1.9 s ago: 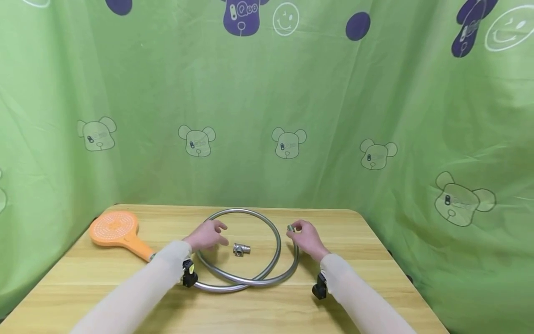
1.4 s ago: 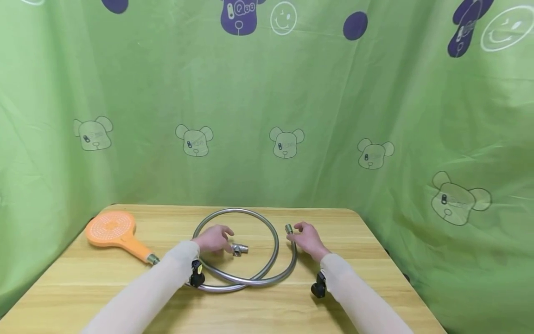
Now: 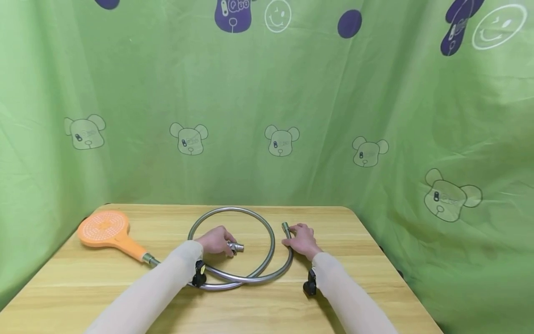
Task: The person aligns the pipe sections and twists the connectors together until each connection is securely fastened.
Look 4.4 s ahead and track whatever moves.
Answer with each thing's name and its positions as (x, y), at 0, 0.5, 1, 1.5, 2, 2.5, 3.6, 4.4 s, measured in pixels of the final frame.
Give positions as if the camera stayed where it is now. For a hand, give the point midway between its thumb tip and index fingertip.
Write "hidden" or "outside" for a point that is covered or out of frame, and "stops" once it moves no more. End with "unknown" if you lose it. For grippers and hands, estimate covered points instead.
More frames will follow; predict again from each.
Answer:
small chrome angle valve: (235, 247) (236, 247) (235, 243) (231, 240) (229, 239) (228, 235) (225, 224) (226, 222)
left hand: (248, 250) (249, 250) (249, 245) (246, 242) (244, 240) (243, 237) (241, 227) (241, 224)
right hand: (300, 233) (300, 233) (303, 234) (302, 229) (302, 220) (297, 215) (272, 214) (261, 218)

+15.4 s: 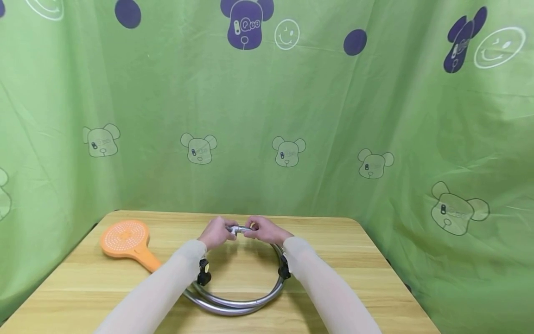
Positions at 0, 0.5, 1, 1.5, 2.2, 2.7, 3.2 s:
small chrome angle valve: (234, 230) (234, 231) (235, 230) (236, 229) (246, 221) (258, 218) (268, 221)
right hand: (258, 232) (258, 232) (259, 232) (259, 231) (269, 227) (280, 226) (288, 230)

